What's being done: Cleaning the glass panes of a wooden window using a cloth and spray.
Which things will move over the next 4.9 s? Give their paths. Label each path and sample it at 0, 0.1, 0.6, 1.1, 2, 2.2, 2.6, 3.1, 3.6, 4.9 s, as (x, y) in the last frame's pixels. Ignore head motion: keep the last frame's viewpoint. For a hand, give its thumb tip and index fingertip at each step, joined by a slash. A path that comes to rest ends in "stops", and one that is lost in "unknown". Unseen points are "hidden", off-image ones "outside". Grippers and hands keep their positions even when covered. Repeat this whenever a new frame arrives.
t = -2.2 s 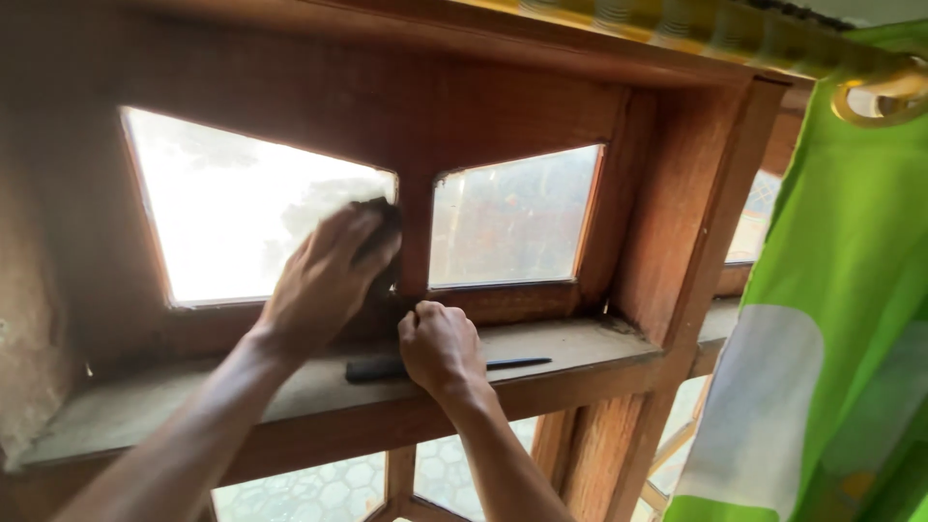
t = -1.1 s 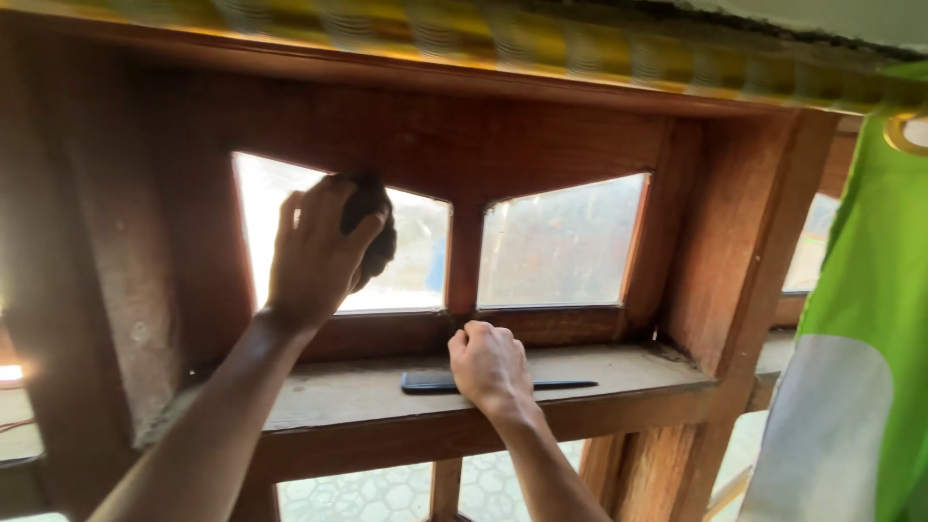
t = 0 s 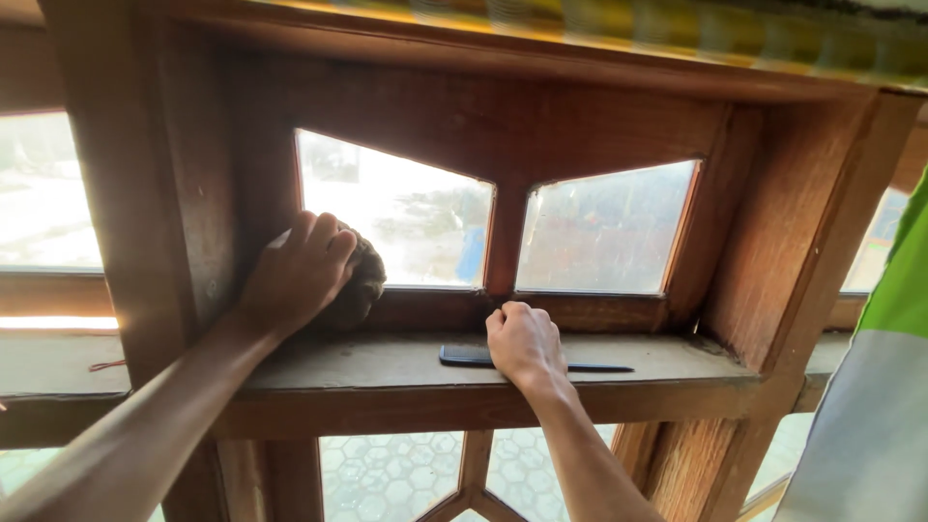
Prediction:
dark brown cloth: (352, 281) (362, 285) (468, 305) (459, 239) (366, 275) (367, 291) (467, 301) (466, 320) (451, 301) (441, 307)
left hand: (353, 263)/(344, 241) (362, 266)/(353, 245) (462, 279)/(467, 267) (451, 259)/(475, 221) (361, 254)/(349, 243) (365, 279)/(357, 263) (456, 299)/(469, 273) (467, 292)/(480, 266) (442, 302)/(476, 266) (437, 293)/(457, 273)
right hand: (498, 312)/(500, 327) (497, 311)/(499, 328) (487, 321)/(493, 336) (490, 318)/(491, 342) (494, 316)/(498, 335) (493, 317)/(493, 336) (488, 325)/(494, 344) (489, 317)/(493, 337) (488, 312)/(491, 330) (476, 322)/(481, 334)

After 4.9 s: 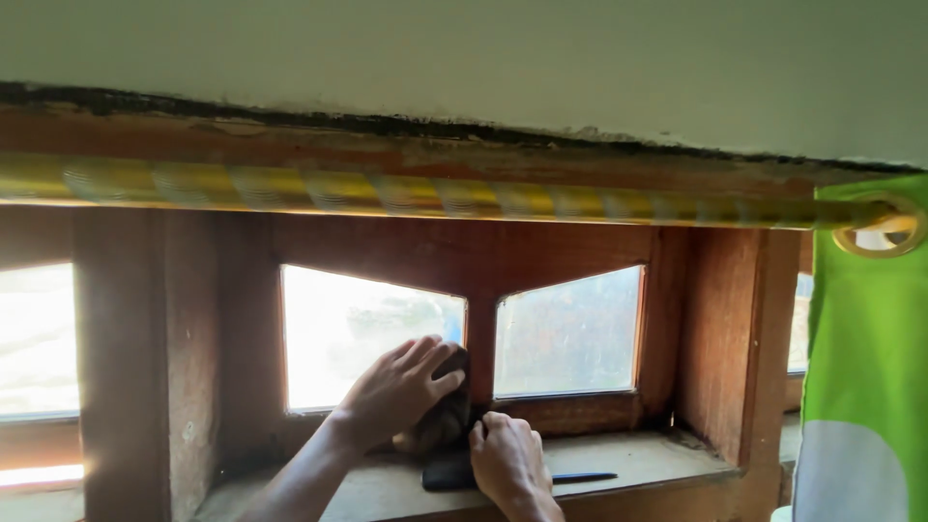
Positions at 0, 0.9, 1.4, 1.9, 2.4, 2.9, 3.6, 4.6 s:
dark brown cloth: (442, 403) (479, 276) (418, 254) (505, 346) (498, 357) (494, 351) (351, 267) (314, 367)
left hand: (438, 389)/(457, 369) (464, 298)/(492, 264) (420, 281)/(427, 225) (493, 356)/(511, 340) (483, 363)/(511, 336) (473, 366)/(503, 341) (345, 281)/(347, 237) (296, 375)/(308, 350)
right hand: (477, 419)/(483, 432) (465, 403)/(470, 421) (476, 401)/(481, 417) (481, 411)/(484, 434) (478, 407)/(480, 439) (477, 410)/(481, 437) (479, 406)/(481, 421) (495, 407)/(498, 420)

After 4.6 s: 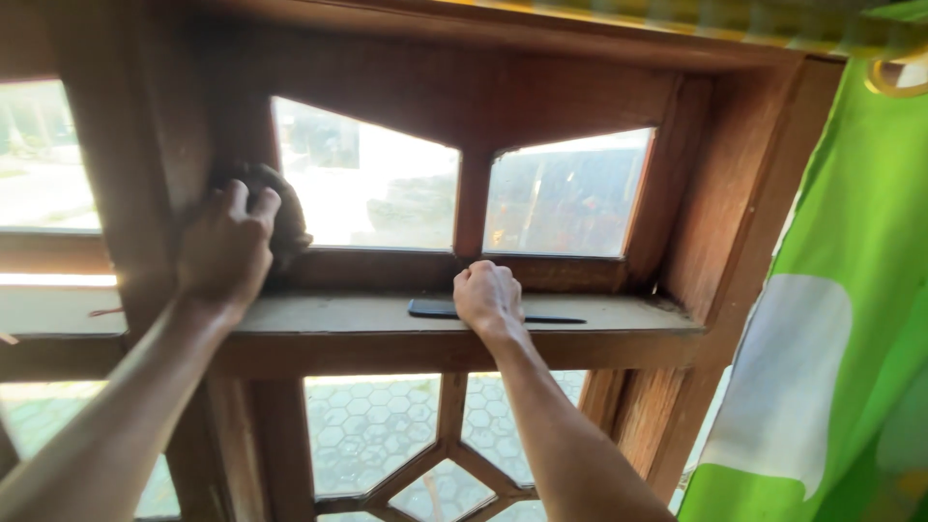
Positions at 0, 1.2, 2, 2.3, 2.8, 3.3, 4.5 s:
dark brown cloth: (276, 218) (450, 277) (443, 283) (429, 291) (290, 269) (282, 135) (500, 192)
left hand: (256, 224)/(267, 200) (441, 273)/(450, 262) (419, 270)/(434, 263) (419, 281)/(431, 265) (259, 267)/(270, 238) (303, 149)/(267, 91) (489, 213)/(509, 174)
right hand: (465, 270)/(467, 283) (463, 278)/(469, 303) (461, 293)/(460, 301) (459, 289)/(461, 305) (467, 286)/(471, 300) (464, 286)/(467, 298) (461, 288)/(463, 305)

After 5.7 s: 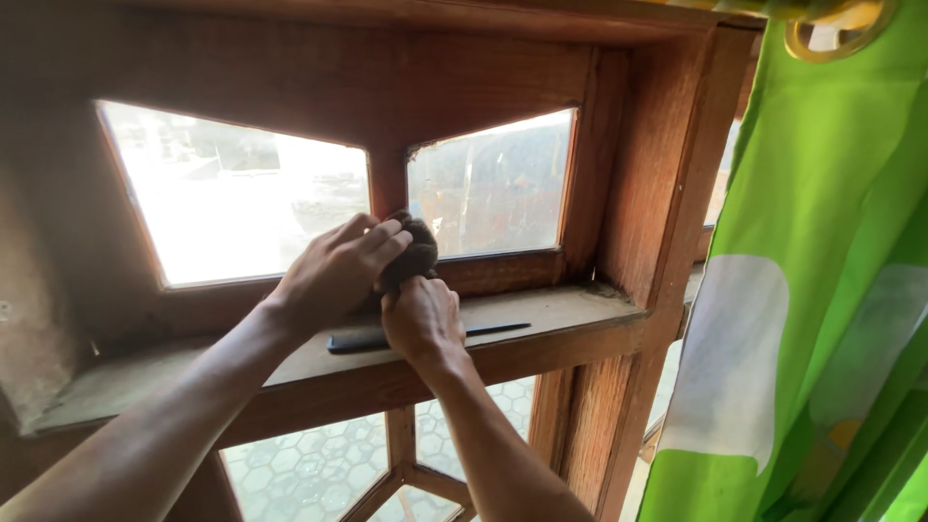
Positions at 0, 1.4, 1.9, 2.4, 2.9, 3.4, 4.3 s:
dark brown cloth: (412, 251) (400, 221) (467, 236) (429, 236) (439, 246) (467, 234) (530, 227)
left hand: (388, 263)/(410, 232) (383, 240)/(375, 207) (407, 263)/(378, 279) (415, 250)/(411, 267) (416, 247)/(414, 272) (406, 238)/(394, 269) (415, 239)/(414, 260)
right hand: (385, 287)/(393, 299) (416, 254)/(482, 208) (446, 242)/(470, 203) (428, 255)/(420, 205) (444, 256)/(442, 221) (467, 234)/(474, 213) (532, 233)/(526, 215)

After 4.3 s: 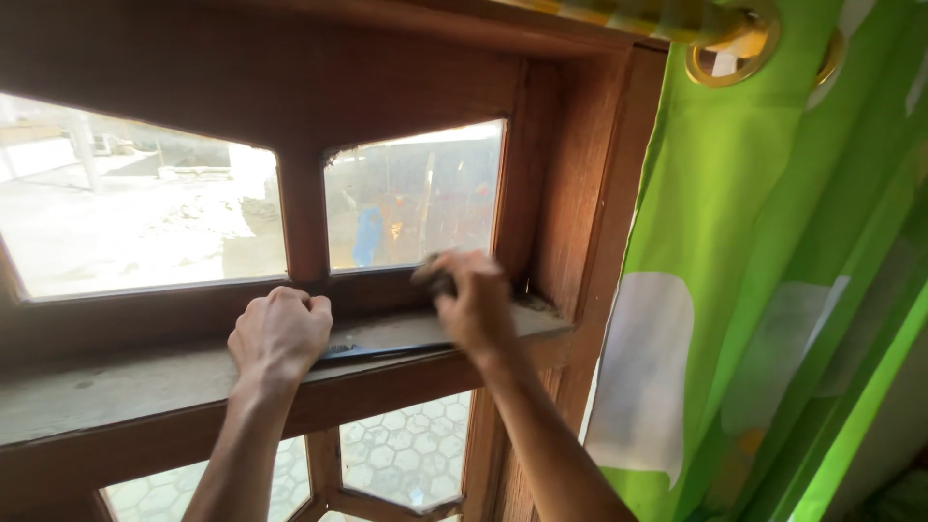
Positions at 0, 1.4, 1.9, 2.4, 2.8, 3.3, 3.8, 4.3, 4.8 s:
dark brown cloth: (436, 280) (483, 282) (507, 278) (517, 262) (517, 191) (490, 129) (480, 149) (481, 222) (495, 144)
left hand: (315, 300)/(316, 321) (313, 318)/(307, 325) (318, 315)/(303, 314) (320, 316)/(304, 313) (309, 324)/(297, 324) (294, 327)/(283, 333) (292, 327)/(276, 329) (288, 330)/(280, 337) (286, 326)/(279, 336)
right hand: (439, 285)/(431, 269) (477, 289)/(484, 266) (522, 277)/(529, 260) (490, 282)/(531, 256) (503, 211)/(531, 187) (490, 145)/(509, 107) (483, 158)/(505, 125) (485, 225)/(508, 196) (499, 150)/(530, 124)

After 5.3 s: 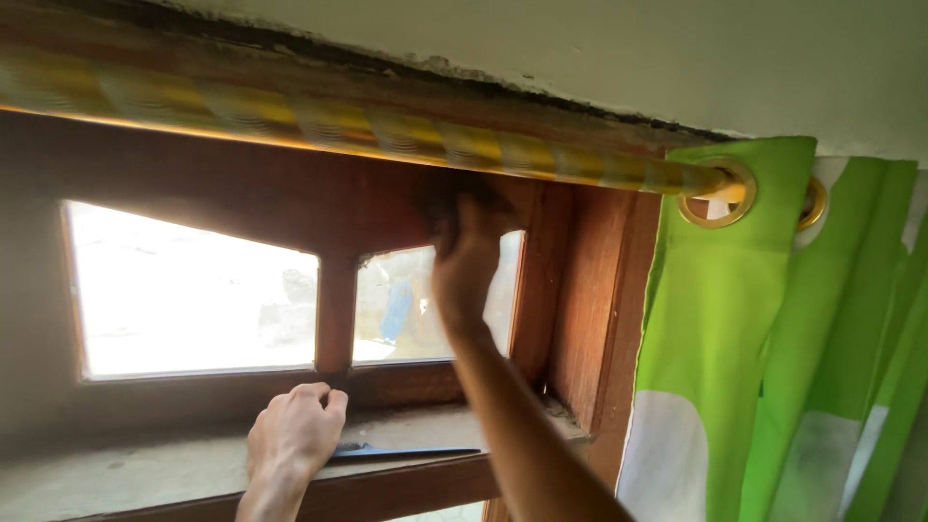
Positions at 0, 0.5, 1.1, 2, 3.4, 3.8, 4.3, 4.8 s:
dark brown cloth: (455, 204) (349, 333) (334, 320) (466, 189) (489, 375) (391, 380) (374, 374) (400, 306)
left hand: (335, 393)/(325, 390) (330, 390)/(328, 397) (332, 388)/(332, 409) (346, 382)/(341, 384) (346, 383)/(343, 383) (344, 387)/(340, 384) (346, 392)/(340, 385) (347, 388)/(348, 406)
right hand: (445, 218)/(462, 197) (358, 349)/(353, 316) (338, 349)/(333, 316) (474, 206)/(469, 178) (502, 381)/(510, 363) (403, 387)/(416, 358) (376, 380)/(392, 354) (401, 314)/(421, 297)

